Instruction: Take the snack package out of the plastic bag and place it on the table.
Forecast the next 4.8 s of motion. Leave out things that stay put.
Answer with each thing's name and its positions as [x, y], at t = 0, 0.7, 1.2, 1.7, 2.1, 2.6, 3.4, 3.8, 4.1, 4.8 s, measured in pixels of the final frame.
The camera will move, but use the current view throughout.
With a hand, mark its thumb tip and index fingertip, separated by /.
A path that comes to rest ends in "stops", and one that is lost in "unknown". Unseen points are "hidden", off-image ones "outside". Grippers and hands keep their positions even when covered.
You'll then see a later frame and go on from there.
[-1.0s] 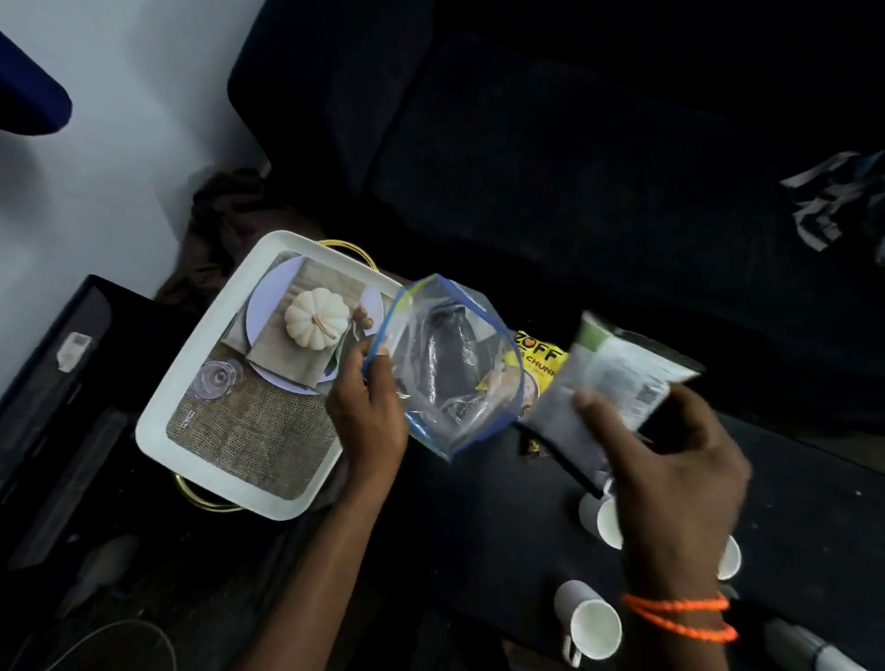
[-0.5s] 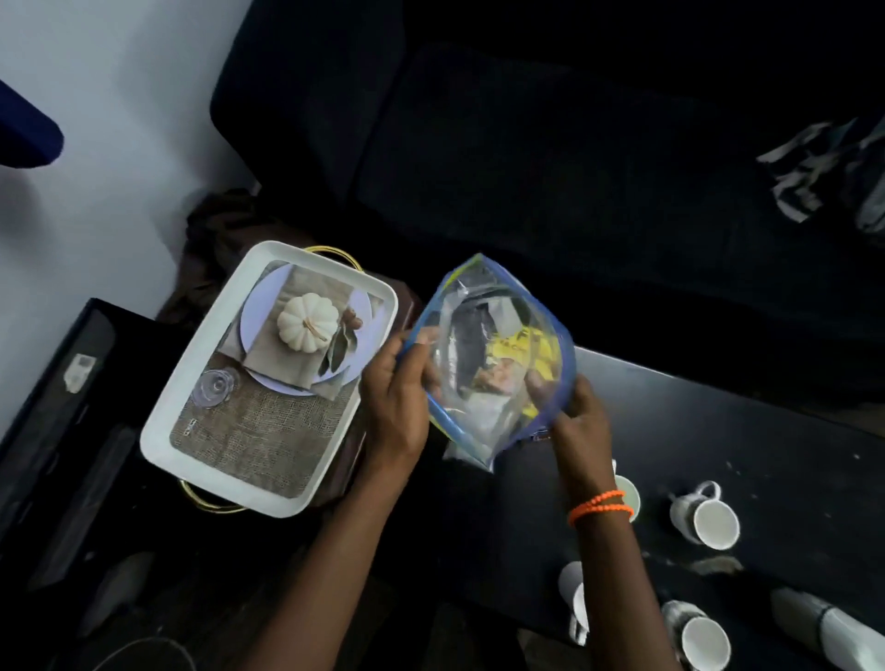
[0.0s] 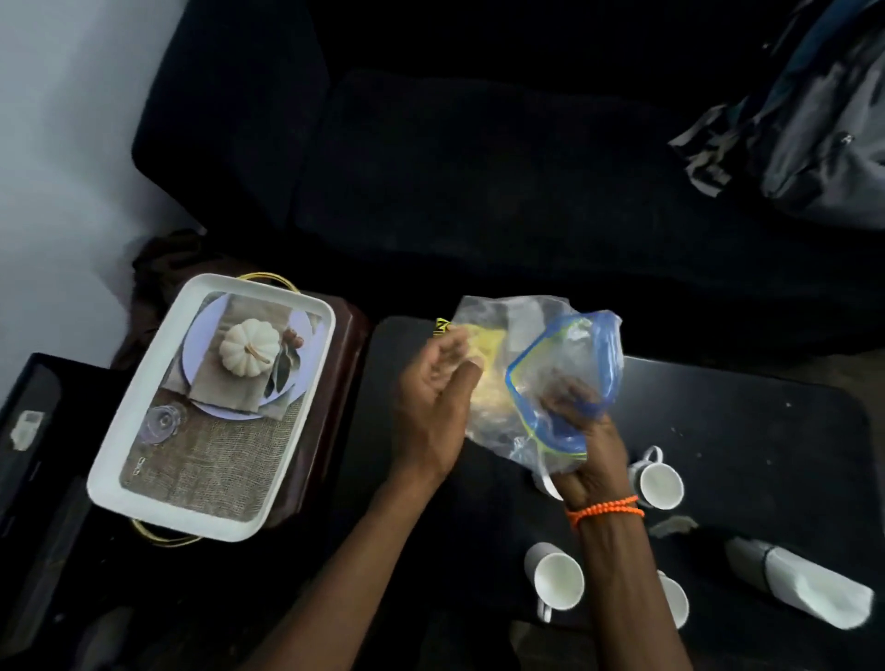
clear zip bag with blue seal: [536, 380] [874, 585] outside outside outside outside hidden hidden hidden hidden
brown and red mixture snack packet: [491, 400] [491, 400] [491, 400] [491, 400] [491, 400] [491, 400] [496, 396] [512, 392] [598, 385] [658, 401]
left hand: [480, 358]/[470, 329] [801, 531]/[848, 543] outside outside outside outside [436, 374]/[442, 370] [479, 403]/[489, 402] [548, 389]/[554, 383] [656, 415]/[654, 368]
right hand: [547, 393]/[549, 368] outside/[837, 503] outside outside outside outside [497, 390]/[521, 371] [511, 397]/[532, 388] [602, 390]/[616, 387] [669, 422]/[680, 386]

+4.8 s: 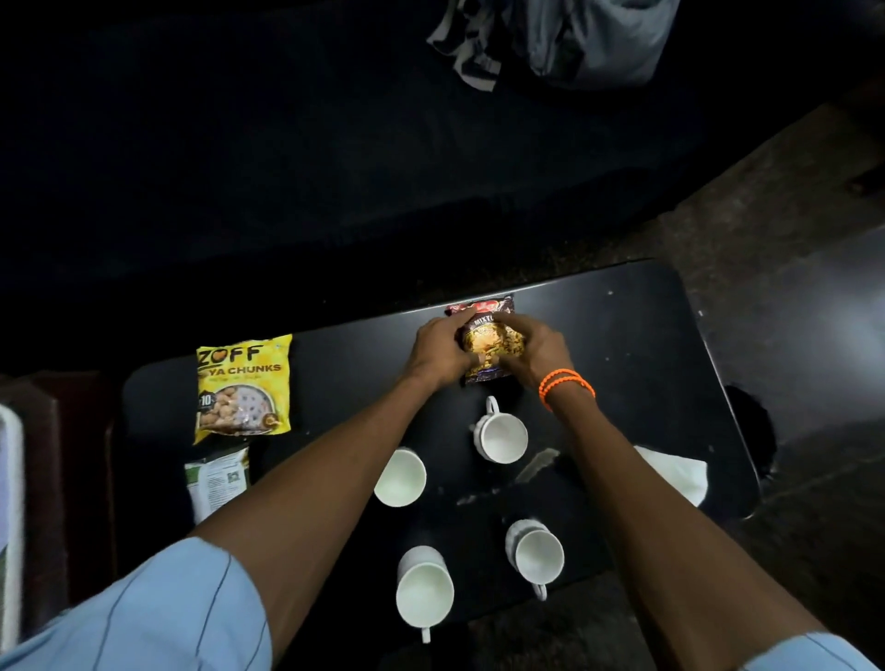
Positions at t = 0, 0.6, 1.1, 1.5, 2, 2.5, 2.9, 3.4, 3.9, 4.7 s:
green and white snack packet: [219, 486] [219, 486] [219, 486] [219, 486] [219, 486] [219, 486] [219, 486] [219, 486] [261, 419] [294, 379]
yellow Zoff soya chunks packet: [243, 389] [243, 389] [249, 387] [342, 348] [406, 349] [416, 362] [401, 366] stops
brown and red mixture snack packet: [488, 340] [500, 336] [509, 335] stops
left hand: [483, 362]/[470, 309] [483, 354]/[467, 311] [226, 377]/[210, 378] [308, 358]/[308, 333] [398, 372]/[392, 324] [416, 397]/[404, 334] [369, 396]/[353, 338] [170, 499]/[161, 485] [208, 428]/[270, 439] [288, 384]/[278, 354]
right hand: [497, 364]/[498, 320] [514, 356]/[514, 314] [279, 391]/[305, 383] [353, 379]/[359, 357] [423, 388]/[423, 320] [442, 389]/[426, 326] [428, 392]/[427, 329] [268, 430]/[286, 413] [241, 451]/[272, 434] [306, 390]/[293, 352]

